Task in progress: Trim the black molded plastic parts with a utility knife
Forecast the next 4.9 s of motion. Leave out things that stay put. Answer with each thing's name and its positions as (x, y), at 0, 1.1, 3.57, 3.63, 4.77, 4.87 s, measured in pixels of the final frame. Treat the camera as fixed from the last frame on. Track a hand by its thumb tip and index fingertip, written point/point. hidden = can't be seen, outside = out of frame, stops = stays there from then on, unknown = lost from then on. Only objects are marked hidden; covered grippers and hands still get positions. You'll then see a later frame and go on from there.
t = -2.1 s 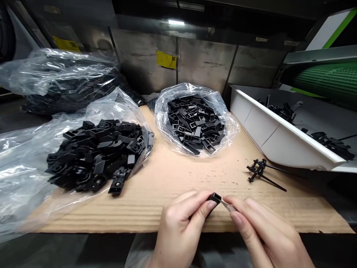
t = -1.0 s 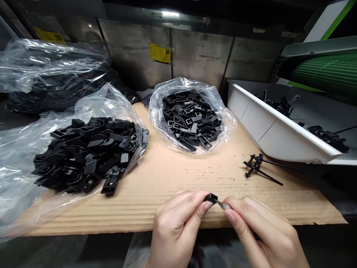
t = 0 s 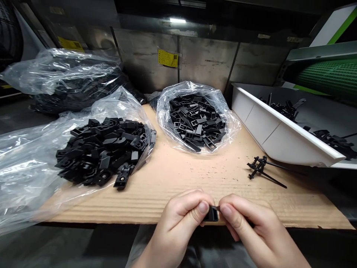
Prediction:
utility knife: (222, 210) (220, 203) hidden hidden (208, 161) (208, 161)
large clear bag of black clips: (98, 151) (98, 151) (69, 147) (66, 147) (40, 155) (27, 153)
left hand: (210, 201)/(216, 224) (209, 201)/(216, 226) (120, 156)/(122, 151) (119, 157)/(121, 152) unknown
right hand: (220, 209)/(229, 239) (229, 213)/(218, 219) (195, 167)/(196, 147) (192, 164)/(193, 146) (101, 167)/(101, 159) (106, 152)/(108, 137)

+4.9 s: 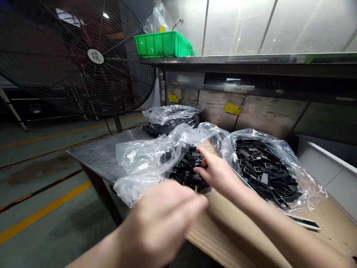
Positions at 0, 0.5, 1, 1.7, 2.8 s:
large clear bag of black clips: (176, 162) (175, 163) (165, 151) (180, 157) (179, 160)
left hand: (181, 200)/(203, 195) (179, 147)/(174, 135) (167, 129)/(163, 120) (195, 127)/(194, 123) (169, 132)/(170, 131)
right hand: (198, 172)/(198, 160) (212, 167)/(213, 164) (221, 141)/(225, 143) (210, 198)/(210, 192) (217, 146)/(216, 146)

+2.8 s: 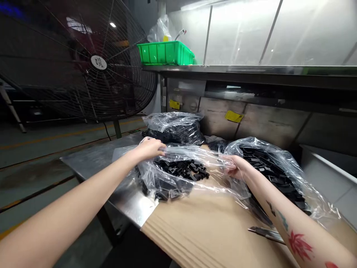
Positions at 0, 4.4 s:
utility knife: (269, 234) outside
left hand: (168, 140)/(169, 138) (251, 255)/(255, 248)
right hand: (218, 156)/(217, 155) outside

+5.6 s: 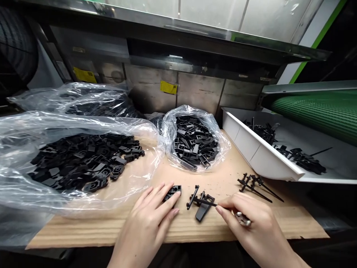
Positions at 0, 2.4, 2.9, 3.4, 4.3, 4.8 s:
utility knife: (241, 217) hidden hidden (251, 223) (254, 219) (252, 216)
long black plastic part: (204, 209) hidden (212, 209) (217, 211) stops

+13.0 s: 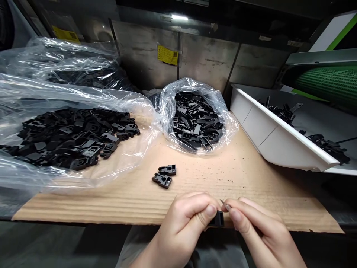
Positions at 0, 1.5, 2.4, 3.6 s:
utility knife: (229, 208) hidden (233, 210) (248, 207)
black plastic clip with round hole: (162, 180) (204, 191) (219, 199) (218, 196)
left hand: (217, 203)/(220, 230) (206, 203)/(206, 180) (218, 204)/(229, 199) (214, 200)/(228, 190)

